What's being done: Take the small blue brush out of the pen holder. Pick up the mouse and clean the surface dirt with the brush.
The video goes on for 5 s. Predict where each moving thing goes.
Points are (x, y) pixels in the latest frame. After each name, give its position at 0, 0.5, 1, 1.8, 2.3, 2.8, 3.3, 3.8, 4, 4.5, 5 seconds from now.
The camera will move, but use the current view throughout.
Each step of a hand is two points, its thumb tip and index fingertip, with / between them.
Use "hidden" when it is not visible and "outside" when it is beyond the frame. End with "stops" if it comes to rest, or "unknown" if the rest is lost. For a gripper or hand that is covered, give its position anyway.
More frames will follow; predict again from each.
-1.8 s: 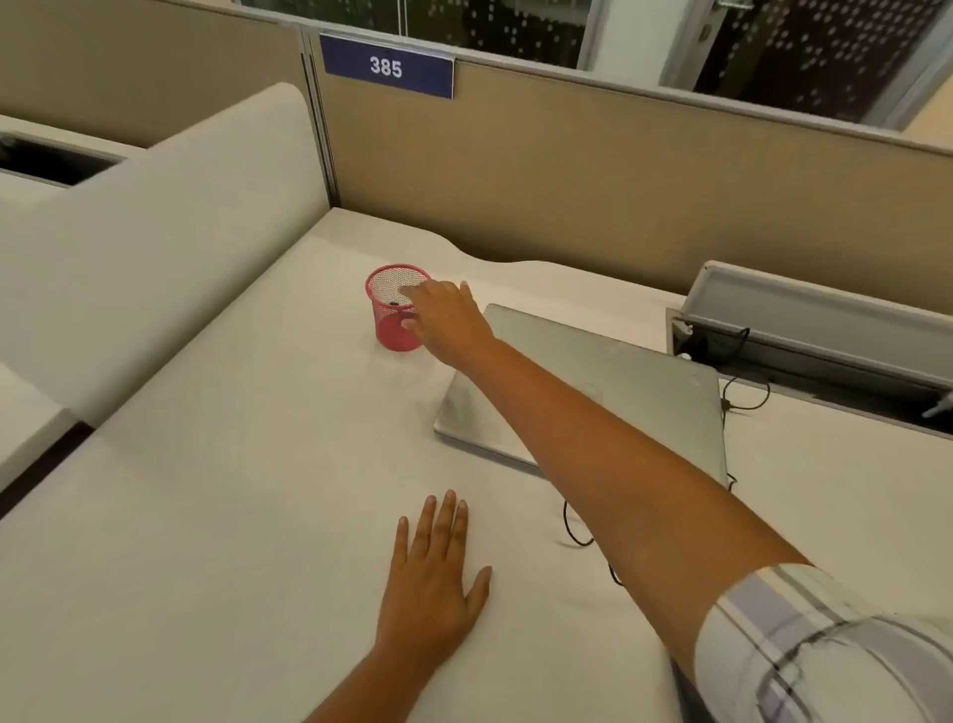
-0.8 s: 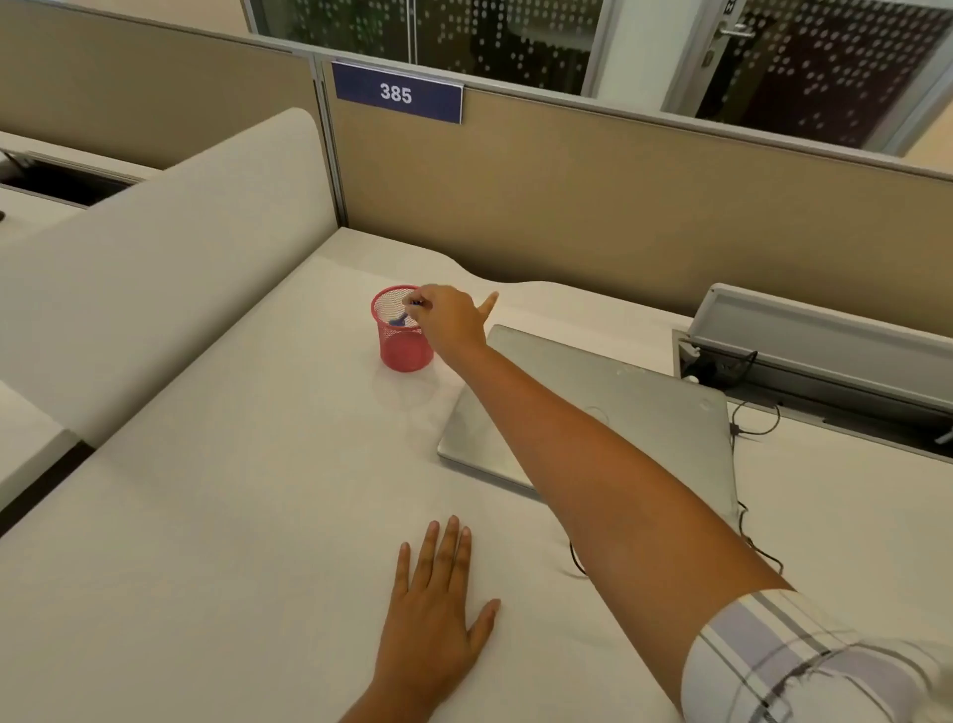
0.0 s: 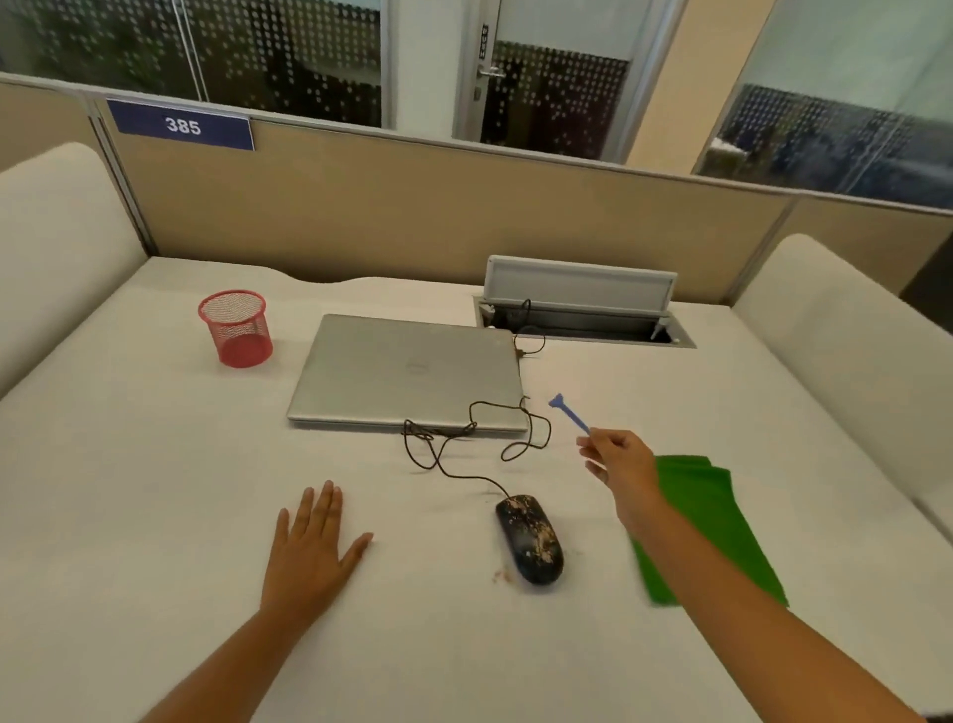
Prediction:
small blue brush: (575, 419) (610, 498) (613, 501) (613, 504) (613, 503) (591, 542) (505, 585) (469, 650) (462, 693) outside (402, 700)
black wired mouse: (530, 538) (530, 538) (530, 538) (536, 536) (535, 543) (463, 589) (395, 692) outside outside outside outside
left hand: (363, 533)/(329, 487) (504, 592)/(464, 492) (548, 598)/(504, 491) (559, 581)/(507, 489) (554, 594)/(517, 488) (486, 656)/(445, 524) outside/(373, 611) outside/(328, 687) outside/(317, 710) outside outside/(296, 713)
right hand: (593, 432)/(590, 434) (626, 518)/(626, 519) (633, 522)/(635, 521) (634, 523)/(637, 522) (633, 523)/(635, 521) (611, 564)/(610, 563) (539, 602)/(531, 600) (491, 657)/(498, 663) (483, 680)/(494, 692) (434, 698)/(450, 712) (421, 668)/(439, 673)

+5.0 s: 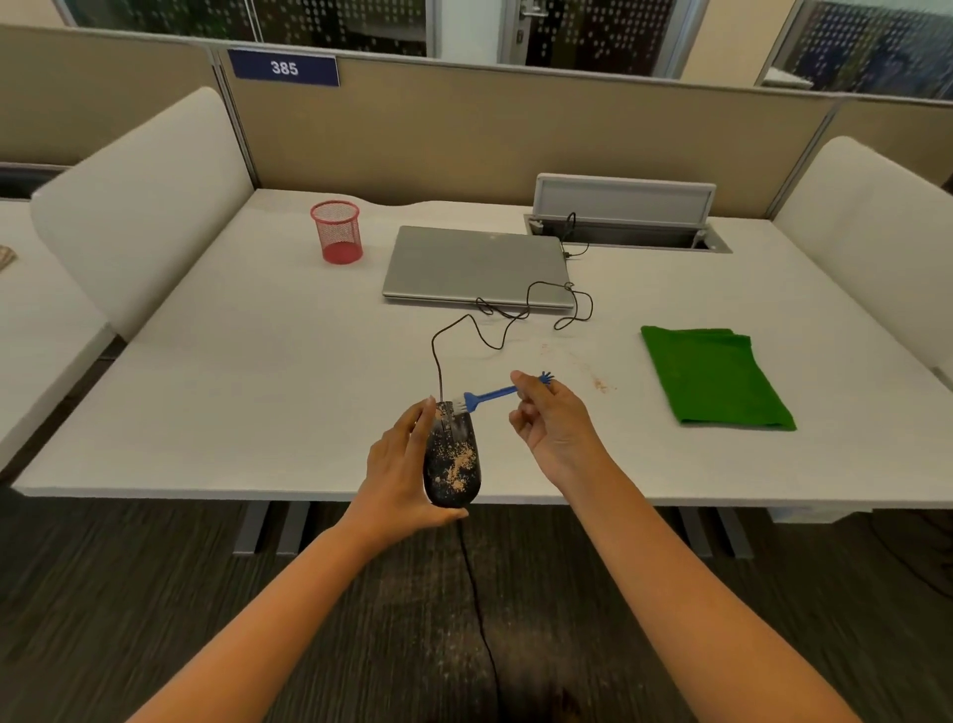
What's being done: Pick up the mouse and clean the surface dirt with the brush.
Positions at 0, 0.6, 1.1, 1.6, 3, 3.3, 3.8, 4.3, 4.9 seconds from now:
small blue brush: (497, 394) (536, 391) (549, 396) (551, 418) (547, 415) (544, 421) (541, 415) (536, 431) (563, 404)
black wired mouse: (451, 455) (504, 470) (504, 476) (509, 485) (526, 488) (527, 487) (527, 480) (530, 474) (534, 480)
left hand: (476, 511)/(434, 395) (529, 525)/(474, 416) (533, 533)/(473, 422) (539, 544)/(478, 428) (549, 549)/(500, 429) (548, 547)/(501, 426) (548, 538)/(502, 417) (552, 532)/(507, 412) (554, 541)/(514, 419)
right hand: (509, 373)/(520, 380) (549, 369)/(555, 380) (562, 374)/(571, 386) (559, 396)/(569, 406) (554, 394)/(581, 408) (550, 400)/(573, 412) (546, 397)/(572, 414) (535, 408)/(569, 421) (568, 386)/(595, 401)

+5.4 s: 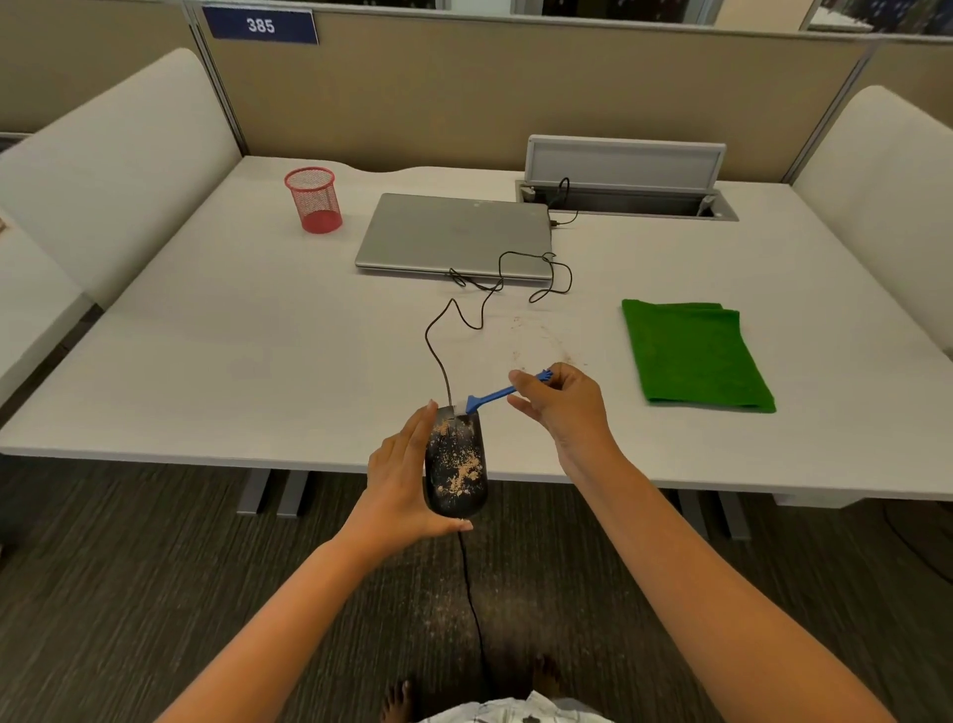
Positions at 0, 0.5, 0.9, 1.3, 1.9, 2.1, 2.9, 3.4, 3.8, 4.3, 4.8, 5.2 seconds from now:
small blue brush: (502, 394) (495, 417) (510, 411) (501, 416) (518, 377) (523, 373) (522, 408) (510, 412) (499, 419) (480, 410) stops
black wired mouse: (456, 462) (452, 469) (447, 479) (448, 479) (458, 469) (458, 469) (456, 480) (438, 479) (435, 481) stops
left hand: (479, 525)/(437, 399) (475, 531)/(432, 405) (472, 546)/(428, 414) (473, 550)/(427, 416) (482, 536)/(439, 407) (482, 534)/(439, 407) (479, 547)/(438, 416) (463, 542)/(414, 416) (462, 545)/(408, 420) (461, 540)/(411, 414) stops
right hand: (508, 372)/(531, 387) (503, 397)/(529, 409) (517, 387)/(537, 398) (511, 393)/(522, 398) (542, 367)/(540, 367) (553, 359)/(544, 360) (541, 383)/(537, 394) (532, 388)/(526, 399) (518, 393)/(514, 402) (498, 383)/(495, 393) (505, 376)/(500, 385) (510, 382)/(504, 392)

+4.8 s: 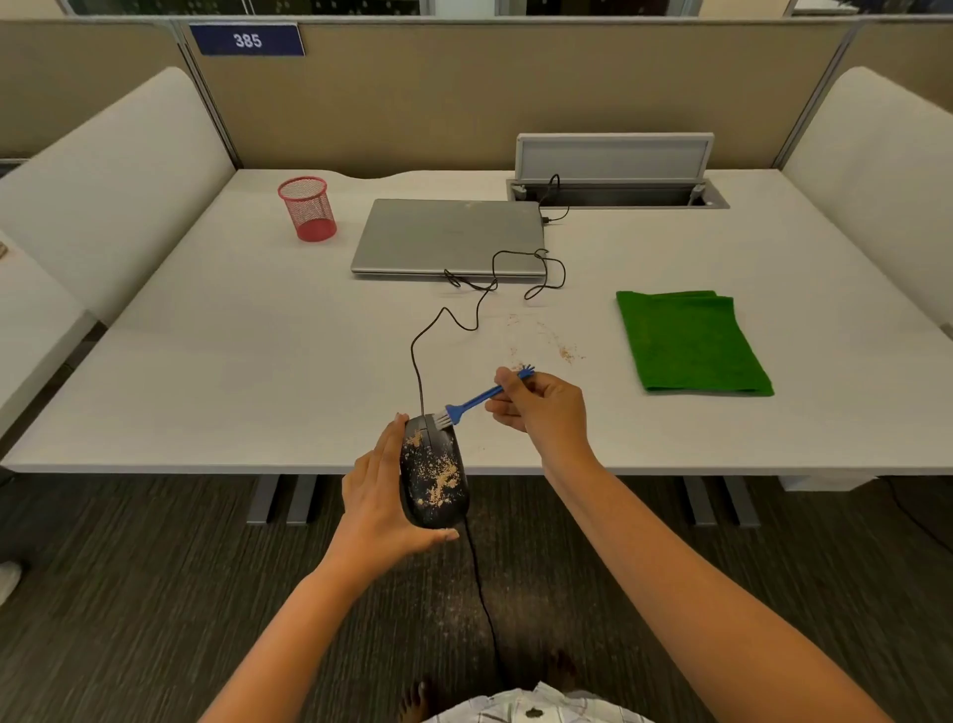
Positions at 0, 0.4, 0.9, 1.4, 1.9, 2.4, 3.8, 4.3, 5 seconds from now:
small blue brush: (482, 398) (485, 404) (473, 397) (477, 379) (474, 381) (469, 401) (488, 391) (491, 385) (488, 399)
black wired mouse: (433, 473) (432, 471) (445, 465) (454, 458) (457, 452) (459, 453) (468, 445) (460, 448) (457, 451)
left hand: (462, 532)/(405, 410) (461, 532)/(405, 407) (470, 524)/(416, 397) (476, 520)/(423, 391) (476, 513)/(429, 386) (479, 516)/(436, 387) (492, 505)/(444, 381) (484, 509)/(436, 384) (481, 511)/(434, 386)
right hand: (501, 370)/(496, 380) (505, 376)/(500, 386) (487, 367)/(484, 379) (491, 351)/(488, 362) (486, 359)/(481, 362) (476, 374)/(471, 383) (495, 367)/(491, 374) (514, 359)/(500, 369) (509, 372)/(495, 384)

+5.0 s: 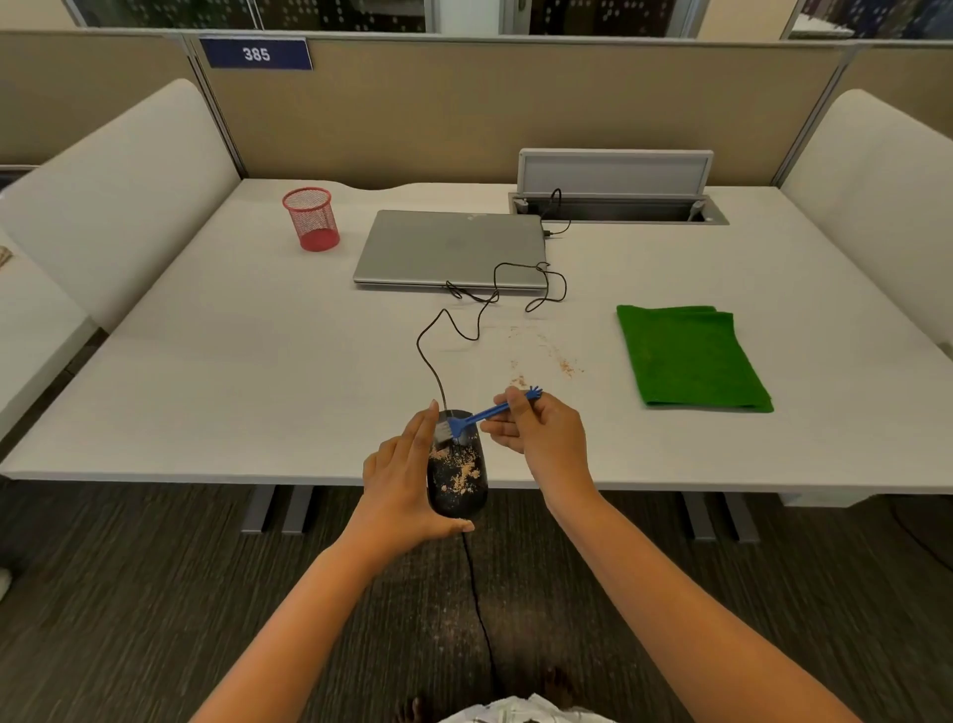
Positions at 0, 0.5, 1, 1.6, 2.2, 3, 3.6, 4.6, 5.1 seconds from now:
small blue brush: (488, 413) (498, 413) (502, 413) (493, 394) (489, 402) (510, 406) (507, 413) (508, 416) (489, 432)
black wired mouse: (457, 465) (463, 463) (460, 465) (469, 469) (467, 468) (460, 462) (463, 454) (450, 460) (438, 455)
left hand: (480, 525)/(435, 399) (487, 524)/(438, 396) (485, 526)/(437, 399) (490, 531)/(449, 404) (491, 527)/(445, 401) (487, 525)/(438, 397) (488, 516)/(439, 389) (477, 522)/(426, 397) (467, 516)/(411, 395)
right hand: (511, 387)/(496, 398) (523, 383)/(509, 397) (526, 383)/(513, 396) (506, 367)/(499, 377) (495, 374)/(491, 382) (531, 375)/(520, 389) (533, 388)/(520, 394) (534, 392)/(518, 399) (516, 407)/(502, 413)

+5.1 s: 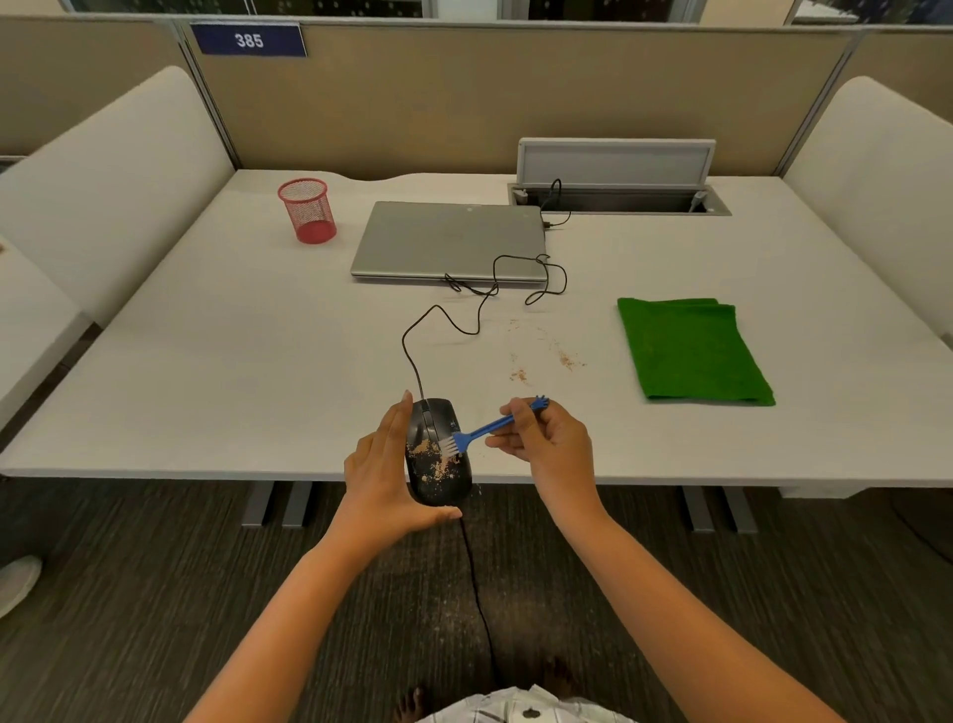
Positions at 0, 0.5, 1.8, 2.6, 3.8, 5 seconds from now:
small blue brush: (490, 428) (489, 418) (483, 421) (459, 414) (454, 428) (463, 436)
black wired mouse: (438, 452) (437, 455) (452, 469) (457, 454) (450, 443) (441, 434)
left hand: (467, 513)/(410, 391) (467, 513)/(406, 392) (474, 533)/(422, 402) (479, 513)/(428, 385) (477, 500)/(417, 376) (467, 491)/(409, 371)
right hand: (517, 403)/(502, 409) (520, 393)/(503, 400) (501, 397)/(491, 403) (468, 388)/(465, 398) (457, 402)/(460, 412) (473, 411)/(468, 414)

